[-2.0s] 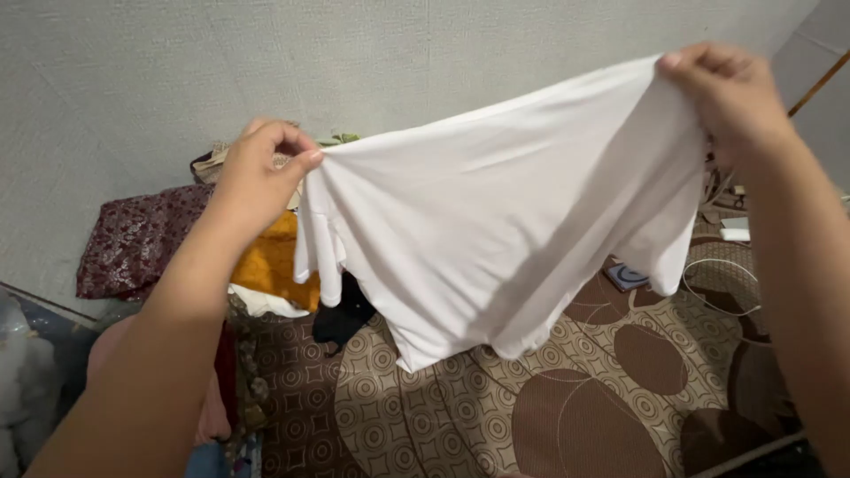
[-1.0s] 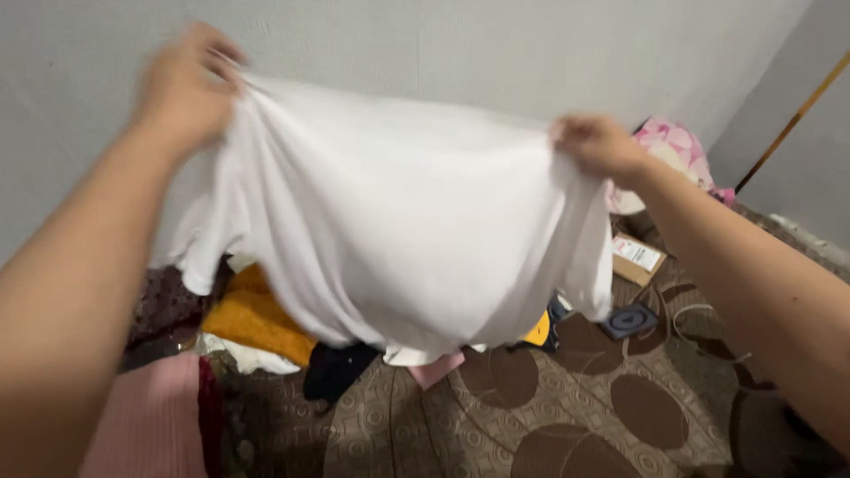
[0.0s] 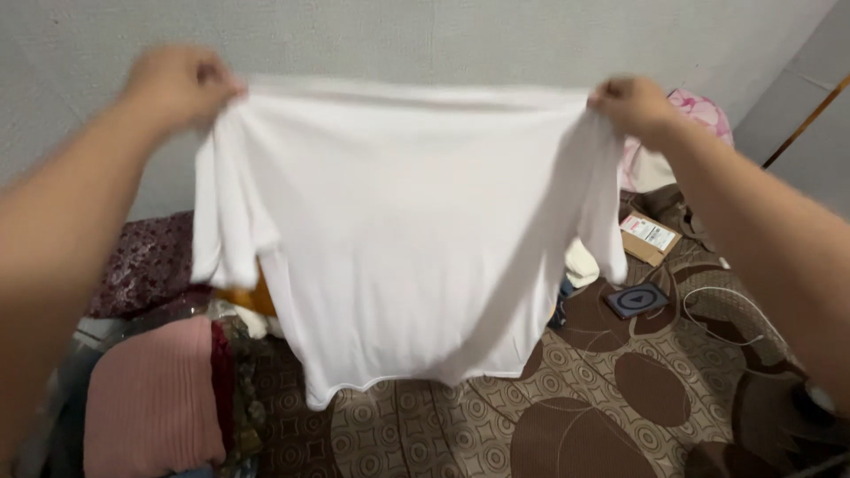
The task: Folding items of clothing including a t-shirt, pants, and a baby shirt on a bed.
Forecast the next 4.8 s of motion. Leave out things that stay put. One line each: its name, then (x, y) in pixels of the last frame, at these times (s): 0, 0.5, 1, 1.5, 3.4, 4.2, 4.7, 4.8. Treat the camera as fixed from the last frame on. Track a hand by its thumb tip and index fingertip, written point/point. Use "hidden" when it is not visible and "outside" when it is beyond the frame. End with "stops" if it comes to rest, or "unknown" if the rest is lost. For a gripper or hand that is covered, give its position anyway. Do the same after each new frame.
white Weekend Warrior t-shirt: (412, 232) (427, 250) (441, 390) (437, 297) (336, 225) (410, 274) (435, 298) (427, 363)
left hand: (242, 92)/(226, 93) (267, 291)/(248, 284) (301, 471)/(296, 475) (294, 257)/(290, 260) (225, 3)/(229, 6) (204, 204)/(211, 223) (181, 220)/(280, 243) (253, 280)/(270, 286)
right hand: (590, 97)/(592, 100) (614, 274)/(617, 267) (581, 422)/(575, 425) (582, 245)/(578, 249) (457, 225)/(460, 219) (590, 244)/(593, 245) (637, 216)/(556, 221) (567, 270)/(543, 277)

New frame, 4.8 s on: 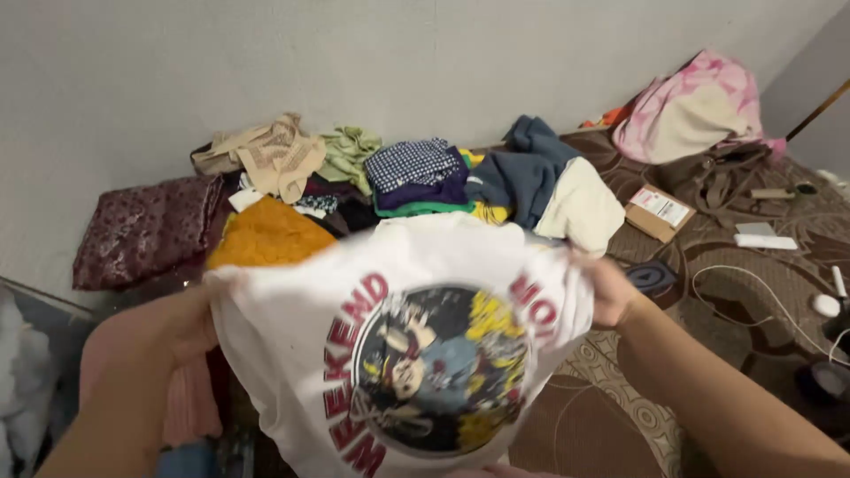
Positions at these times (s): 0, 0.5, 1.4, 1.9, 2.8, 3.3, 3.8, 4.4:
white Weekend Warrior t-shirt: (418, 352) (398, 273) (412, 278) (417, 271) (422, 201) (446, 282) (436, 439) (445, 366)
left hand: (229, 271)/(251, 274) (161, 240)/(175, 252) (162, 247)/(184, 237) (168, 213)/(181, 216) (176, 126)/(176, 127) (252, 346)/(250, 343) outside (295, 316)/(280, 322)
right hand: (568, 251)/(542, 257) (606, 198)/(597, 218) (627, 205)/(610, 207) (624, 212)/(613, 218) (662, 154)/(657, 141) (638, 362)/(632, 350) outside (606, 333)/(610, 328)

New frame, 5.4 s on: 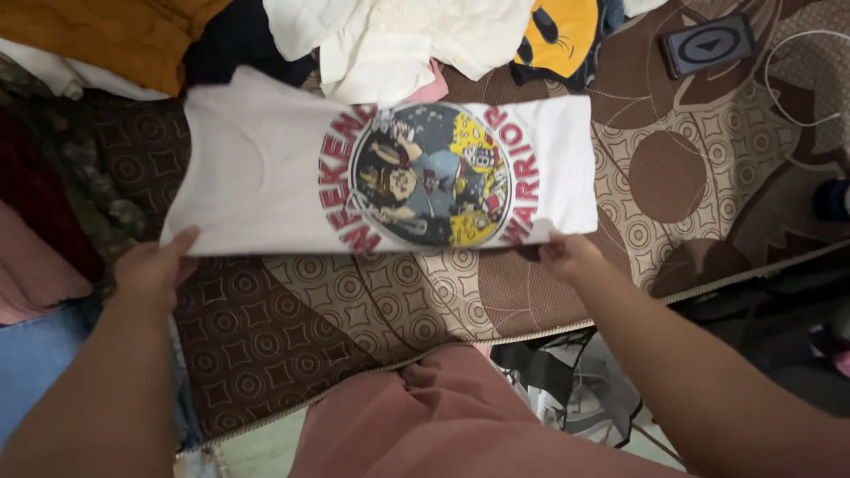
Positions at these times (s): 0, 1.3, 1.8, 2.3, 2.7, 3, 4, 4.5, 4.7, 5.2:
white Weekend Warrior t-shirt: (398, 175) (344, 245) (397, 245) (376, 263) (426, 68) (487, 62) (412, 204) (409, 206) (420, 207) (421, 210)
left hand: (193, 229)/(184, 241) (231, 207)/(188, 102) (272, 246)/(273, 221) (238, 252)/(242, 228) (181, 24)/outside (159, 89)/(200, 53) (343, 272)/(310, 220) (312, 256)/(304, 247) (312, 270)/(303, 260) (239, 141)/(221, 149)
right hand: (550, 229)/(545, 229) (280, 199)/(266, 174) (398, 231)/(399, 216) (557, 245)/(548, 234) (716, 96)/(698, 86) (772, 188)/(744, 149) (539, 84)/(549, 77) (608, 236)/(607, 199) (607, 267)/(602, 255) (593, 162)/(616, 162)

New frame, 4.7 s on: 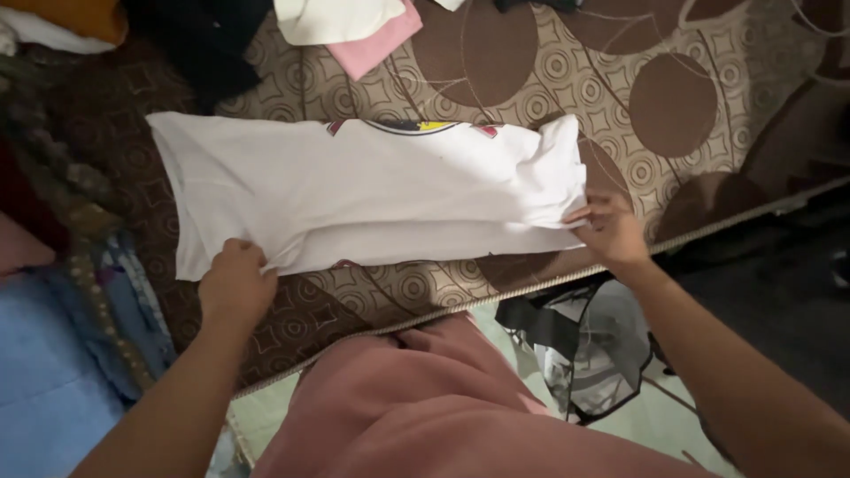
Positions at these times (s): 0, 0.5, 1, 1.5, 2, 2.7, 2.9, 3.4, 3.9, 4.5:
white Weekend Warrior t-shirt: (379, 193) (381, 196) (381, 200) (410, 216) (361, 218) (367, 228) (361, 219) (409, 204) (401, 214) (376, 223)
left hand: (273, 274)/(262, 265) (168, 144)/(149, 155) (228, 235)/(186, 231) (243, 280)/(192, 263) (393, 217)/(354, 208) (379, 179)/(355, 138) (376, 153)/(366, 130) (412, 217)/(394, 195) (347, 198)/(385, 200) (350, 238)/(317, 190)
right hand: (574, 231)/(569, 219) (551, 125)/(574, 123) (554, 170)/(591, 190) (588, 185)/(600, 165) (443, 242)/(449, 207) (445, 200)/(453, 141) (454, 186)/(475, 178) (519, 176)/(525, 160) (408, 230)/(409, 184) (400, 239)/(382, 175)

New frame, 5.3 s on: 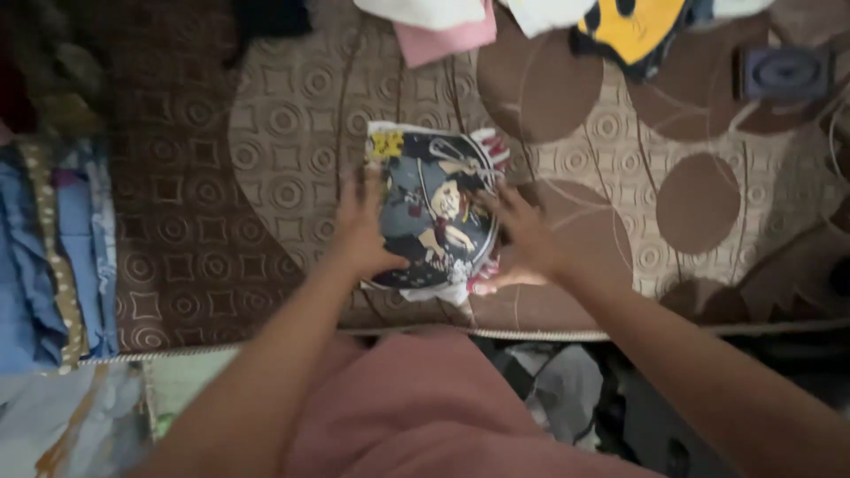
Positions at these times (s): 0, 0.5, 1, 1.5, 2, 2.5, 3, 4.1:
white Weekend Warrior t-shirt: (432, 210) (414, 232) (65, 381) outside outside outside outside outside
left hand: (409, 268)/(367, 166) (360, 256)/(361, 242) outside outside outside outside outside (216, 141)/outside
right hand: (484, 291)/(487, 197) (452, 249)/(450, 235) outside outside outside outside outside (442, 156)/(472, 39)

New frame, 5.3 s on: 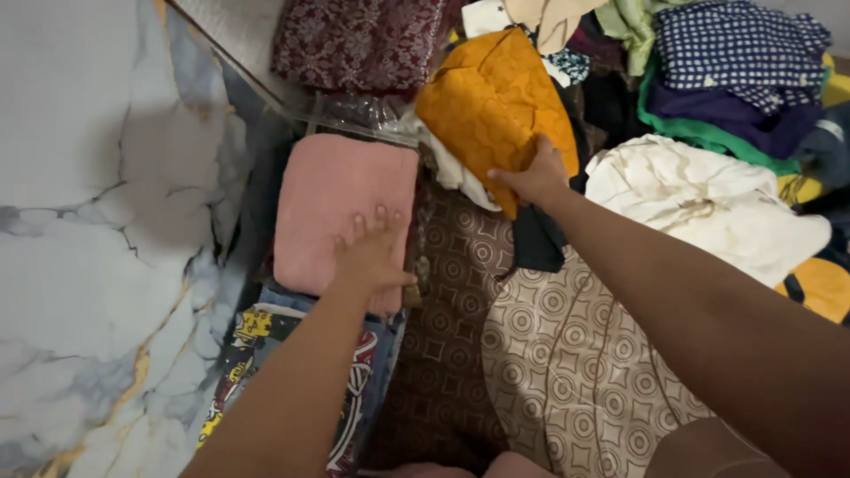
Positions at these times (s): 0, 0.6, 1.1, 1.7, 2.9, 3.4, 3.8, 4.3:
mustard orange pants: (498, 113) (531, 177) (591, 404) (729, 312) (768, 312) (698, 326) (725, 307) (796, 334)
left hand: (410, 281)/(397, 212) (424, 281)/(401, 208) (559, 324)/(610, 341) (699, 349)/outside (451, 282)/(493, 287) (432, 312)/(435, 292) (382, 266)/(367, 262) (768, 293)/(758, 200)
right hand: (491, 176)/(537, 132) (601, 224)/(600, 213) (668, 458)/(660, 430) outside outside outside outside outside

